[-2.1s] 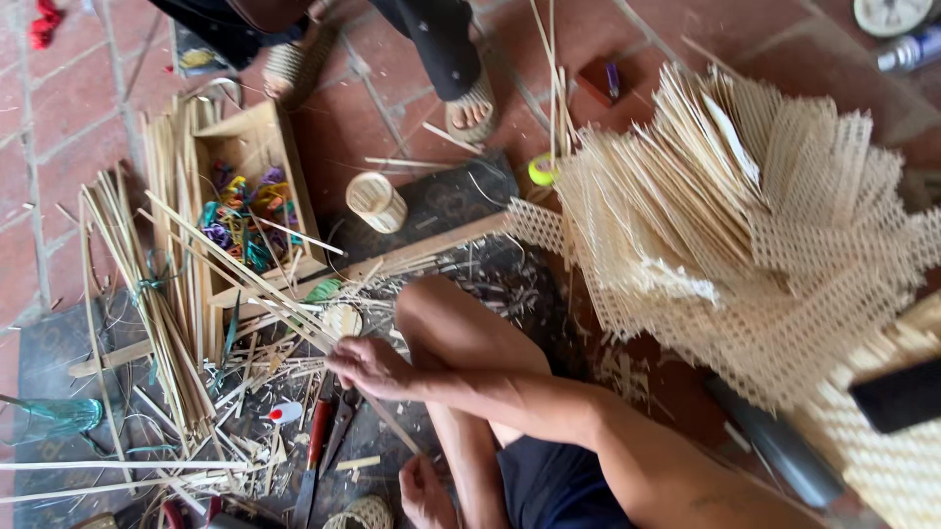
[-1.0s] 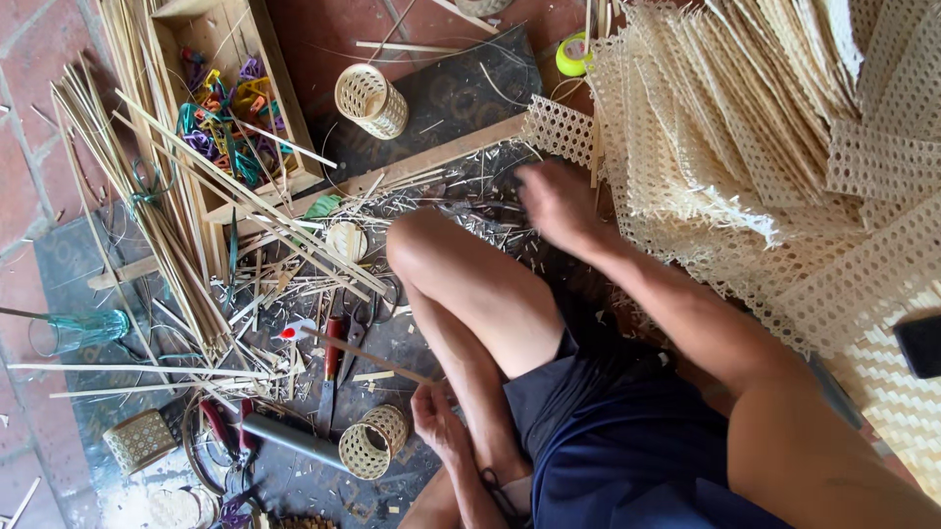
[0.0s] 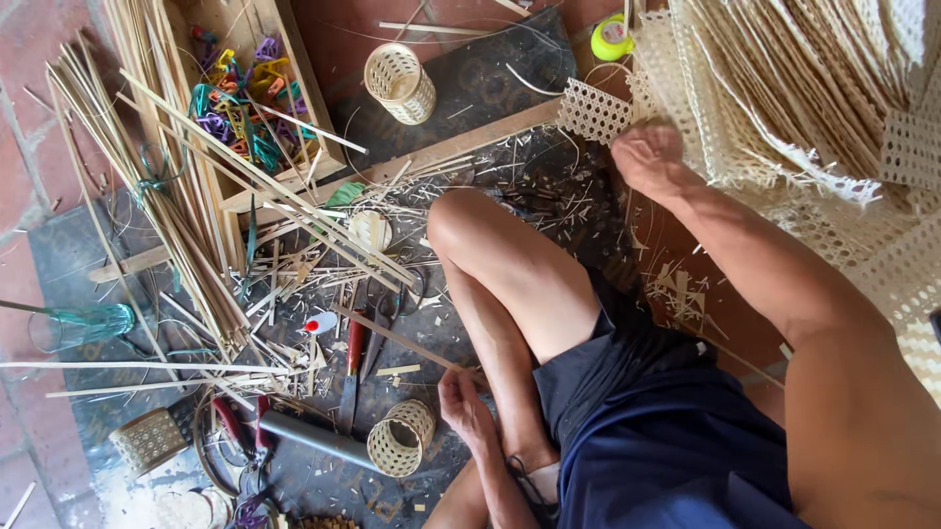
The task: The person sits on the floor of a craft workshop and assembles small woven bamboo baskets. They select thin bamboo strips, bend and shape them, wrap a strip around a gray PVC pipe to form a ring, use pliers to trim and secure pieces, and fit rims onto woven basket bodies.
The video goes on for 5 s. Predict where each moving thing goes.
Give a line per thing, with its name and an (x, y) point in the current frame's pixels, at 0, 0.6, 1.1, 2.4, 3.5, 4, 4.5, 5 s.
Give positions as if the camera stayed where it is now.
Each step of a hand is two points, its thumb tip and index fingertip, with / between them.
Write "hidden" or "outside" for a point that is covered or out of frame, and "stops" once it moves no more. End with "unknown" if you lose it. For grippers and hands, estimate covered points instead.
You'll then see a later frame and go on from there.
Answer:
short pale bamboo strip: (404, 341) (406, 342) (411, 347) (419, 328) hidden (339, 306) (352, 297) (371, 293)
short greenish bamboo strip: (29, 307) (29, 307) (29, 307) hidden outside (165, 362) (299, 321) (341, 309)
stack of woven bamboo sheets: (794, 96) (581, 226) stops
left hand: (463, 373)/(463, 367) (459, 371)/(450, 362) (460, 371)/(453, 362) (462, 353)/(452, 343) unknown
right hand: (659, 113)/(668, 126) (555, 234)/(540, 204) (464, 47)/(472, 48) (351, 7)/(334, 1) outside (180, 225)/(154, 223) (230, 279)/(197, 263) (287, 300)/(258, 281)

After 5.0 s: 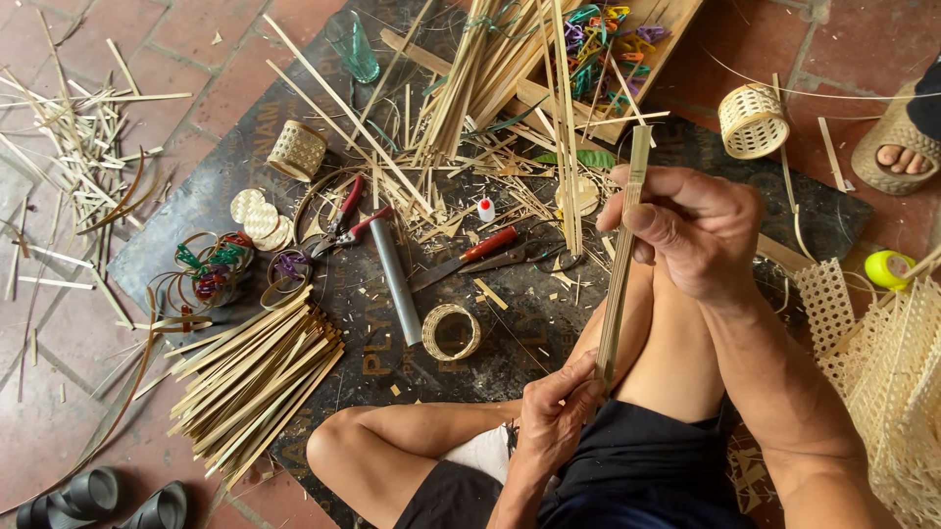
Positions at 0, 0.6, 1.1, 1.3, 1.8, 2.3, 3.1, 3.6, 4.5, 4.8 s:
short pale bamboo strip: (622, 264) (661, 292) (622, 309) (588, 313) (528, 337) (521, 431) (436, 320) (377, 315) (535, 274) (572, 223)
short greenish bamboo strip: (625, 253) (665, 282) (618, 288) (582, 305) (528, 337) (521, 431) (436, 320) (376, 315) (534, 274) (571, 224)
dark metal scissors: (518, 256) (518, 256) (518, 256) (518, 256) (518, 256) (518, 256) (518, 256) (553, 266) (660, 269) (610, 265)
left hand: (597, 384)/(595, 353) (616, 400)/(617, 368) (640, 399)/(646, 379) (618, 364)/(625, 364) (521, 337)/(523, 330) (532, 380)/(539, 363) (469, 299)/(463, 279) (411, 286)/(400, 266) (593, 270)/(605, 247) (564, 242)/(568, 225)
right hand: (640, 212)/(626, 180) (684, 245)/(677, 218) (607, 198)/(595, 194) (529, 183)/(526, 209) (545, 240)/(546, 269) (547, 317)/(541, 335) (535, 255)/(529, 243) (575, 275)/(565, 257) (633, 315)/(626, 271) (600, 299)/(597, 269)

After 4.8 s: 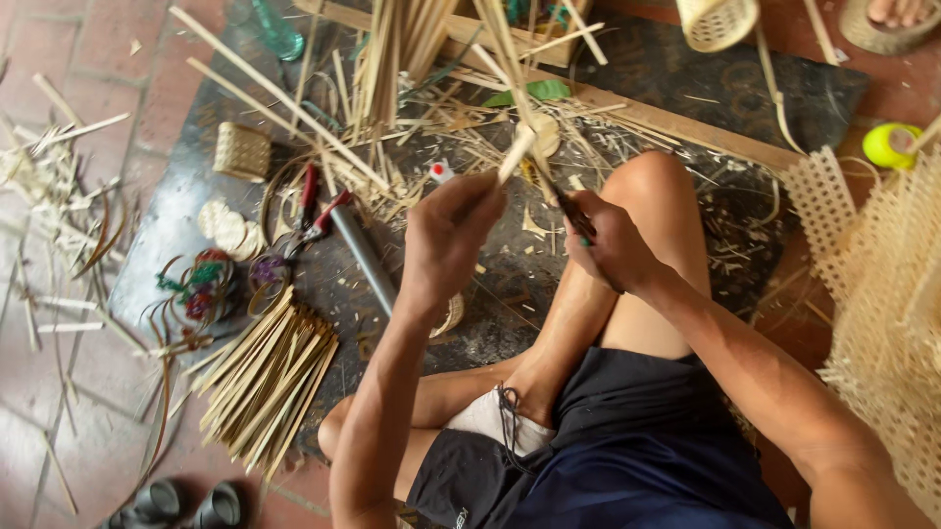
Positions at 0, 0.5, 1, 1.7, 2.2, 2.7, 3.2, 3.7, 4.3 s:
short pale bamboo strip: (500, 170) (468, 238) (495, 212) (652, 152) (622, 171) (647, 147) (606, 172) (543, 182) (539, 188)
short greenish bamboo strip: (500, 170) (469, 230) (486, 201) (620, 69) (647, 71) (628, 89) stops
dark metal scissors: (562, 203) (504, 232) (495, 237) stops
left hand: (495, 193)/(497, 173) (421, 164)/(435, 157) (477, 148)/(485, 146) outside (663, 13)/outside (585, 159)/(587, 146) (560, 277)/(567, 280) (516, 288)/(523, 286) (500, 293)/(502, 281)
right hand: (563, 239)/(556, 206) (501, 245)/(496, 221) (517, 203)/(504, 213) (629, 175)/(621, 171) (613, 176)/(600, 190) (634, 154)/(615, 152) (609, 171)/(591, 168) (534, 183)/(525, 185) (534, 170)/(531, 180)

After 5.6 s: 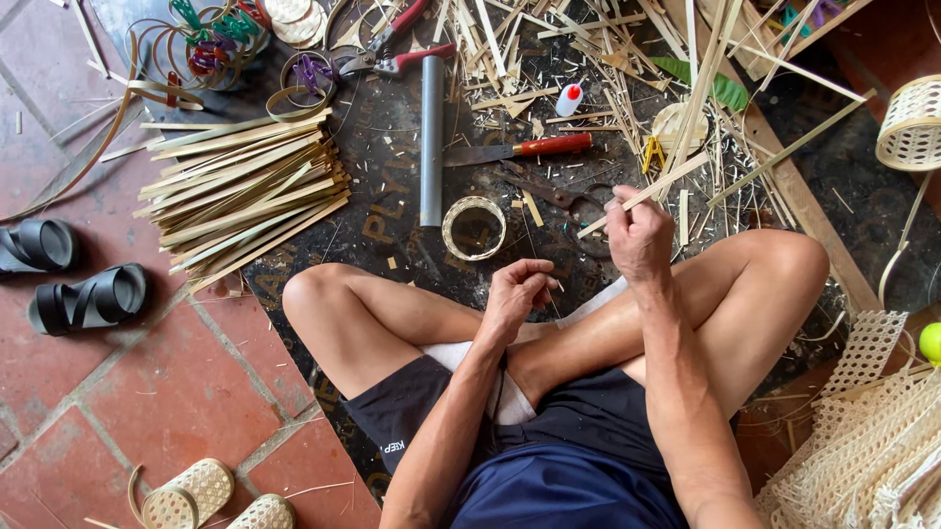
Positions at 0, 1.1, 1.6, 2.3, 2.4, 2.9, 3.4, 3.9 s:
short pale bamboo strip: (644, 194) (636, 189) (623, 188) (634, 189) (711, 206) (811, 264) (718, 214) (747, 188)
short greenish bamboo strip: (790, 147) (790, 147) (790, 147) (790, 147) (790, 147) (761, 175) (700, 195) (715, 156)
left hand: (543, 274)/(552, 268) (531, 264)/(539, 249) (442, 197)/(405, 172) (500, 166)/(497, 150) (603, 176)/(609, 165) (706, 216)/(700, 226) (637, 265)/(643, 265) (621, 258)/(623, 258)
right hand: (614, 200)/(614, 192) (597, 186)/(601, 176) (592, 199)/(592, 198) (619, 225)/(618, 219) (673, 238)/(670, 231) (808, 258)/(798, 258) (696, 223)/(696, 220) (708, 208)/(703, 212)

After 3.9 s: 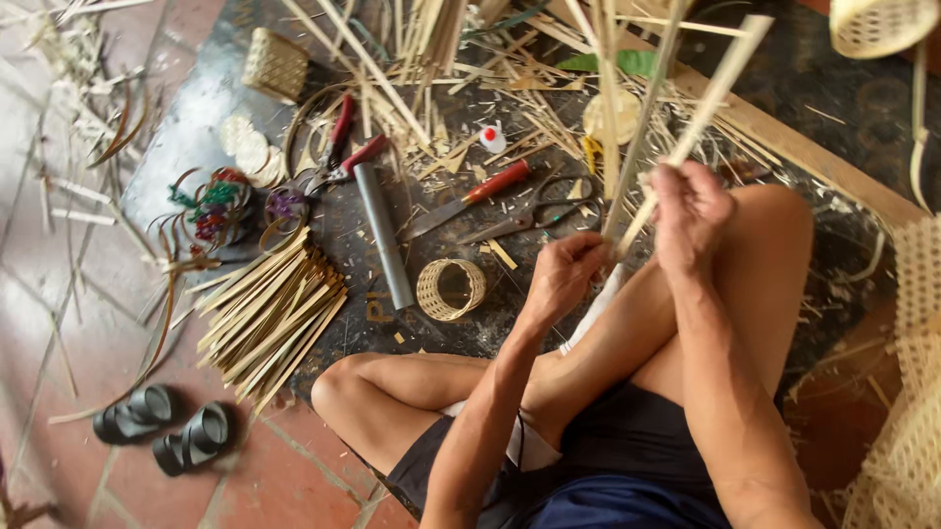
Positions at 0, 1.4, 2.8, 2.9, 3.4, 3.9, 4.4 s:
short pale bamboo strip: (691, 135) (692, 158) (620, 178) (604, 176) (584, 151) (555, 181) (552, 195)
bunch of long bamboo strips: (607, 88) (607, 88) (578, 86) (593, 89) (597, 42) (529, 76) (539, 108)
right hand: (660, 171)/(658, 177) (676, 168)/(672, 173) (608, 181)/(603, 175) (595, 189)/(588, 176) (554, 204)/(544, 192) (538, 224)/(539, 214) (539, 243)/(538, 237)

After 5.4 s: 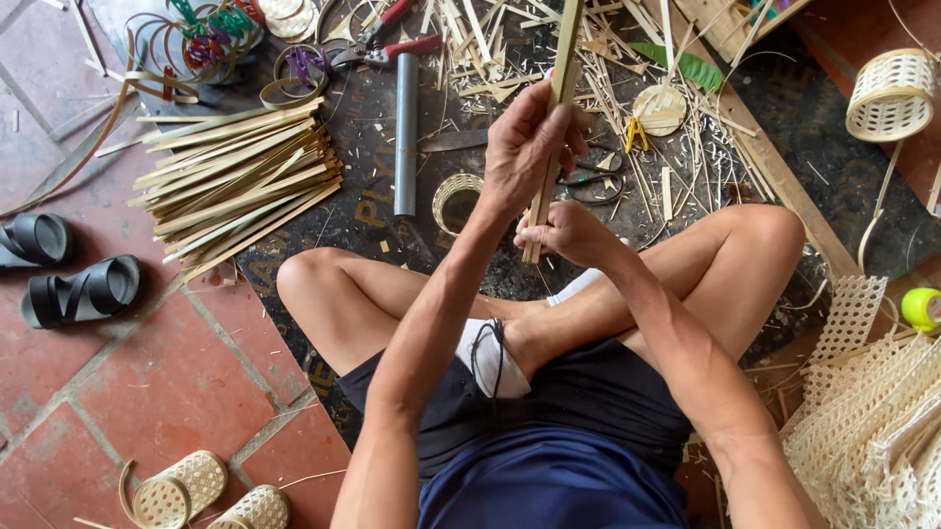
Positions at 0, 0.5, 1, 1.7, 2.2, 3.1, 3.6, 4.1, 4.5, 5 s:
short pale bamboo strip: (545, 184) (551, 197) (576, 175) (479, 160) (268, 189) (290, 179) (400, 159) (486, 169) (491, 182) (484, 158)
dark metal scissors: (576, 179) (576, 179) (576, 179) (556, 178) (551, 171) (554, 192) stops
bunch of long bamboo strips: (562, 88) (569, 96) (592, 135) (482, 111) (273, 94) (353, 26) (602, 58) (663, 160) (660, 183) (658, 182)
red-handled cutting pliers: (368, 47) (368, 47) (368, 47) (368, 47) (368, 47) (395, 50) (588, 213) (574, 220) (575, 226) (586, 209)
left hand: (559, 108)/(570, 79) (570, 103)/(581, 100) (606, 90)/(625, 99) (491, 83)/(504, 85) (288, 138)/(299, 139) (316, 139)/(325, 154) (473, 132)/(476, 141) (533, 184)/(539, 187) (541, 195)/(540, 197) (548, 175)/(547, 181)
right hand: (524, 233)/(523, 237) (527, 248)/(524, 254) (548, 210)/(540, 207) (563, 184)/(562, 175) (584, 177)/(579, 163) (407, 65)/(425, 60) (566, 237)/(570, 203) (542, 250)/(549, 230) (544, 253)/(550, 231) (552, 223)/(556, 232)

